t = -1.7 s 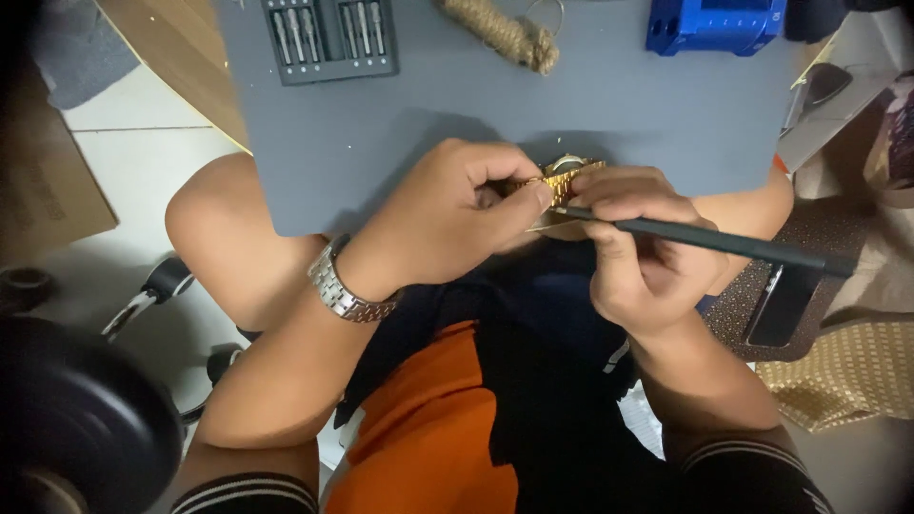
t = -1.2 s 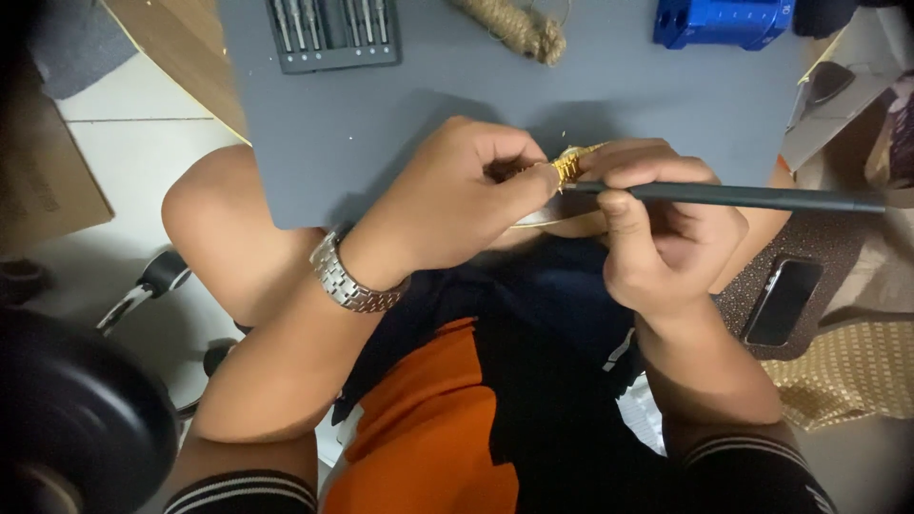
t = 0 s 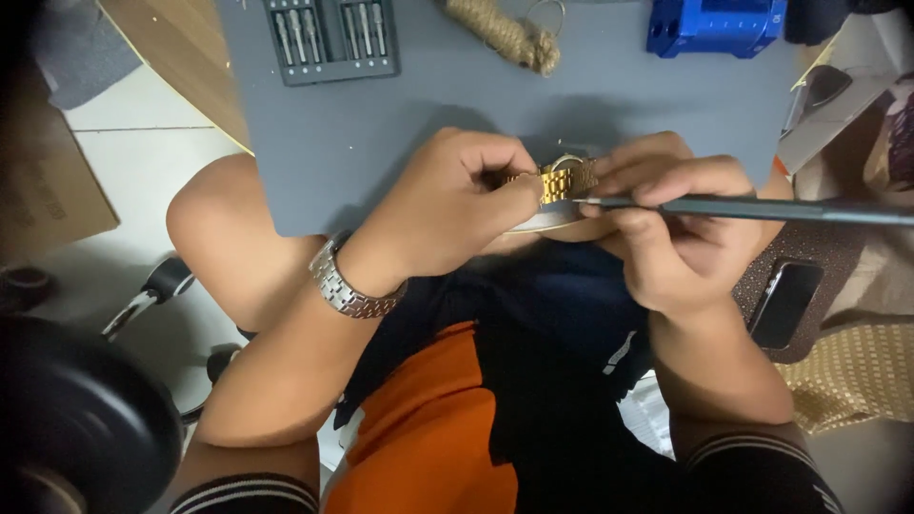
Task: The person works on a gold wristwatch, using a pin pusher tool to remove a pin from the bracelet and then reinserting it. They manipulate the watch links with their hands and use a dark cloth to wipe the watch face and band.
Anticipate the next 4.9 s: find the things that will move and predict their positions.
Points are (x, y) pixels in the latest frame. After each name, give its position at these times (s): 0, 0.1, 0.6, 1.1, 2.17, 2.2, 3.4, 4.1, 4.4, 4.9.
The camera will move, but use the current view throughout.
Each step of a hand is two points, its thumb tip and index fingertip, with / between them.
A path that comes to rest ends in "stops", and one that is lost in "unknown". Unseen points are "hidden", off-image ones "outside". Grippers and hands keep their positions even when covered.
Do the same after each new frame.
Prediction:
gold wristwatch: (561, 180) (562, 181) (556, 191) (555, 194) (550, 196) (550, 196) (546, 206) (531, 191) (538, 172) (541, 157)
dark pen-shaped pin pusher tool: (748, 210) (748, 222) (696, 233) (697, 228) (693, 219) (693, 221) (696, 213) (668, 201) (692, 176) (728, 147)
left hand: (529, 191)/(535, 206) (528, 195)/(534, 209) (530, 196)/(530, 213) (528, 197)/(524, 216) (530, 196)/(534, 211) (530, 195)/(535, 211) (532, 237)/(537, 221) (542, 227)/(544, 161) (523, 195)/(537, 137) (555, 218)/(549, 188)
right hand: (612, 208)/(646, 194) (598, 221)/(627, 206) (563, 237)/(581, 221) (566, 238)/(581, 220) (564, 225)/(593, 205) (565, 224)/(594, 205) (584, 211)/(605, 192) (584, 162)/(605, 145) (606, 135)/(631, 114) (656, 111)/(668, 97)

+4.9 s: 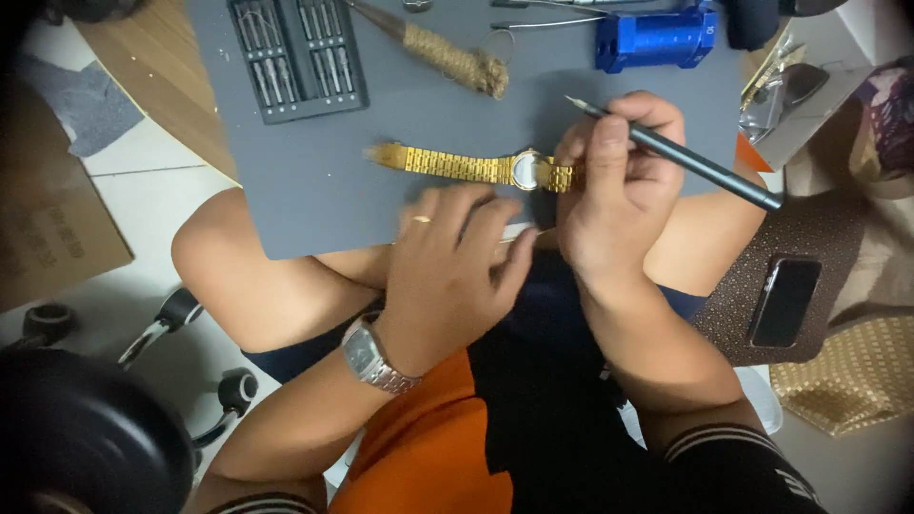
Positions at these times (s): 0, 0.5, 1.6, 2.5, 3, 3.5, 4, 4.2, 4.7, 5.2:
gold wristwatch: (514, 170) (518, 169) (556, 143) stops
dark pen-shaped pin pusher tool: (676, 153) (683, 159) (693, 194) (643, 194) (641, 194) (640, 197) (643, 200) (647, 201) (643, 188) (616, 150)
blue metal holder block: (654, 40) (654, 40) (654, 40) (649, 97) (640, 104) (628, 107) (625, 115) (627, 118) (627, 105) (622, 59)
metal tweezers: (557, 16) (557, 16) (557, 16) (588, 15) (582, 45) (539, 8) stops
left hand: (523, 228)/(512, 200) (546, 216)/(536, 194) (497, 194)/(509, 186) (561, 18)/outside outside outside outside outside outside (489, 180)/(500, 177)
right hand: (606, 123)/(618, 109) (634, 135)/(636, 119) (699, 98)/(675, 87) (637, 136)/(665, 142) (633, 137)/(657, 140) (634, 143)/(658, 146) (636, 143)/(660, 144) (638, 143)/(663, 149) (644, 139)/(659, 148) (671, 112)/(640, 69)

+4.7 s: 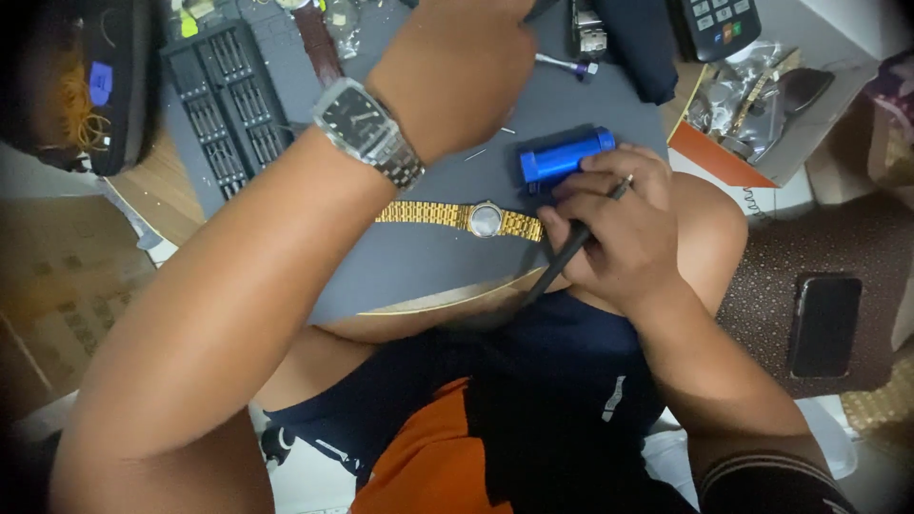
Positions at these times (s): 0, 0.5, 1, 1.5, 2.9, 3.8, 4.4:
gold wristwatch: (478, 220) (478, 220) (478, 220) (478, 220) (484, 218) (515, 238) (516, 251)
dark pen-shaped pin pusher tool: (577, 240) (521, 223) (482, 114) (522, 131) stops
blue metal holder block: (566, 157) (543, 124) (568, 124) stops
curved black strap: (509, 13) (482, 20) (482, 20) hidden hidden hidden hidden
tiny metal bracelet pin: hidden hidden (390, 326) (474, 331) (558, 279) (548, 270) (539, 274)
left hand: (505, 75)/(506, 59) (392, 268)/(400, 265) (386, 301)/(405, 304) (469, 329)/(474, 337) (385, 236)/(360, 230) (475, 291)/(495, 255) (488, 269)/(514, 218)
right hand: (543, 208)/(558, 215) (555, 187)/(509, 161) (536, 94)/(483, 46) (470, 334)/(460, 321) (563, 279)/(565, 275) (551, 272)/(557, 269) (541, 274)/(547, 271)

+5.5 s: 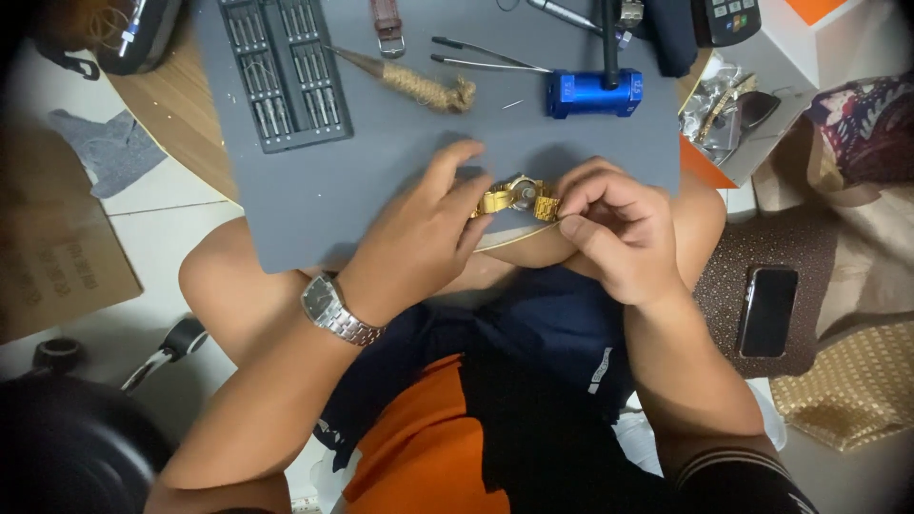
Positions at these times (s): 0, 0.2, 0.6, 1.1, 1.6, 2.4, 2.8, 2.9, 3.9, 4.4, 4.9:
tiny metal bracelet pin: (557, 221) (551, 228) (541, 237) (561, 233) (544, 210) (538, 210) (537, 209) (537, 212) (539, 227) hidden hidden
left hand: (485, 219)/(489, 177) (501, 229)/(512, 198) (509, 234)/(536, 194) (526, 234)/(536, 208) (525, 229)/(533, 232) (525, 231)/(527, 236) (523, 229)/(524, 235) (524, 232)/(522, 236) (525, 235)/(530, 229) (523, 234)/(530, 228) (516, 218)/(524, 221)
right hand: (558, 221)/(562, 221) (553, 228)/(557, 229) (546, 232)/(547, 233) (564, 233)/(566, 229) (557, 208)/(557, 201) (548, 209)/(542, 211) (549, 208)/(543, 210) (551, 210)/(544, 212) (548, 223)/(544, 224) (542, 220)/(534, 228) (539, 212)/(522, 184)

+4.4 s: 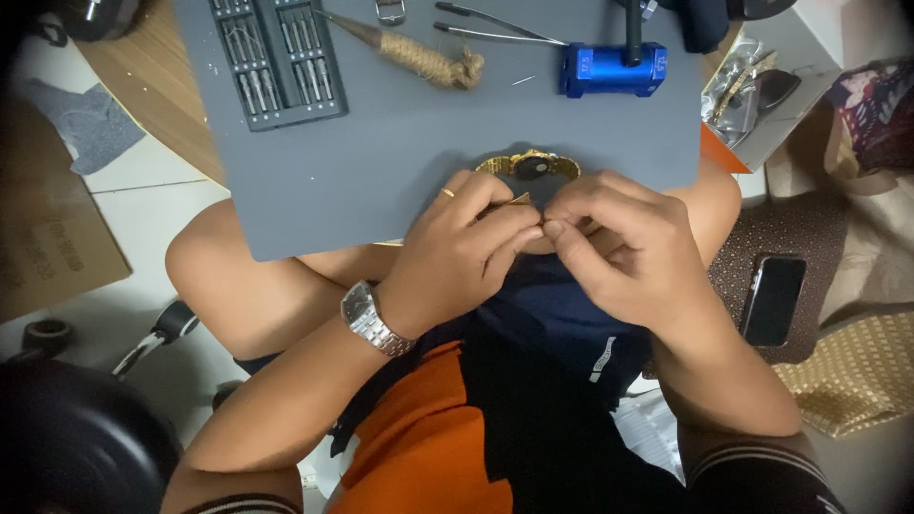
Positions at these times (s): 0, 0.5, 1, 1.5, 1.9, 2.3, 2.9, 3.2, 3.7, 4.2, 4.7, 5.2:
gold wristwatch: (530, 173) (531, 176) (531, 177) (535, 173) (535, 174) (515, 178) (513, 189) (510, 182) (511, 185) (509, 188) stops
left hand: (536, 228)/(543, 221) (530, 210)/(537, 213) (524, 183)/(530, 198) (518, 167)/(531, 184) (517, 169)/(536, 179) (494, 216)/(500, 148) (497, 221)/(505, 154) (488, 217)/(489, 158) (492, 212)/(504, 153) (492, 216)/(493, 176) (494, 215)/(499, 175) (494, 214)/(499, 184)
right hand: (557, 213)/(548, 222) (554, 204)/(538, 174) (529, 200)/(532, 146) (527, 185)/(522, 143) (526, 181)/(521, 147) (527, 207)/(528, 164) (517, 211)/(518, 183) (517, 213)/(520, 183) (517, 206)/(523, 172) (512, 212)/(521, 176) (512, 215)/(522, 176) (516, 216)/(519, 186)

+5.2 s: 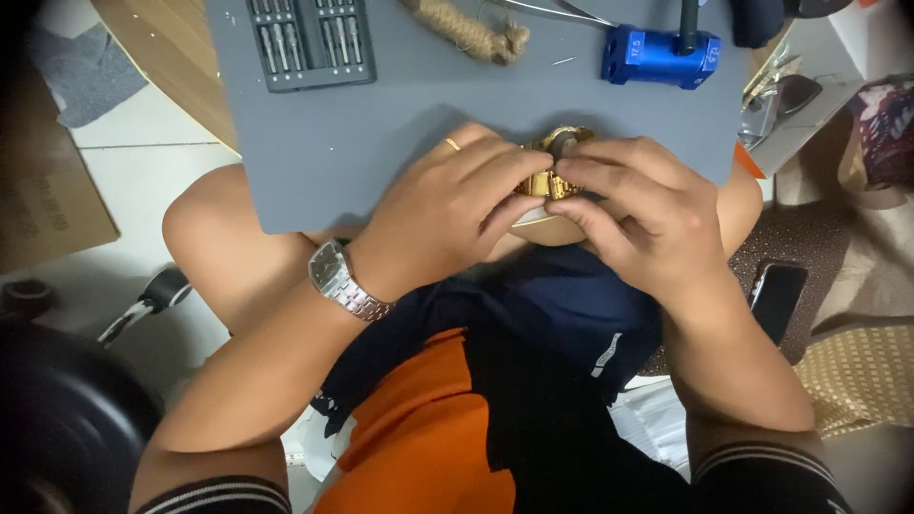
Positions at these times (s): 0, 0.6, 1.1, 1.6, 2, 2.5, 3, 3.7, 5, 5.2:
gold wristwatch: (551, 174) (548, 174) (549, 177) (549, 177) (548, 181) (548, 184) (546, 187) (543, 193) (556, 185) (557, 182)
left hand: (535, 196)/(545, 163) (536, 197)/(544, 164) (533, 200)/(546, 165) (532, 202)/(549, 166) (530, 203)/(546, 168) (526, 206)/(546, 174) (525, 208)/(542, 178) (520, 214)/(540, 192) (533, 183)/(532, 204) (533, 179)/(527, 205)

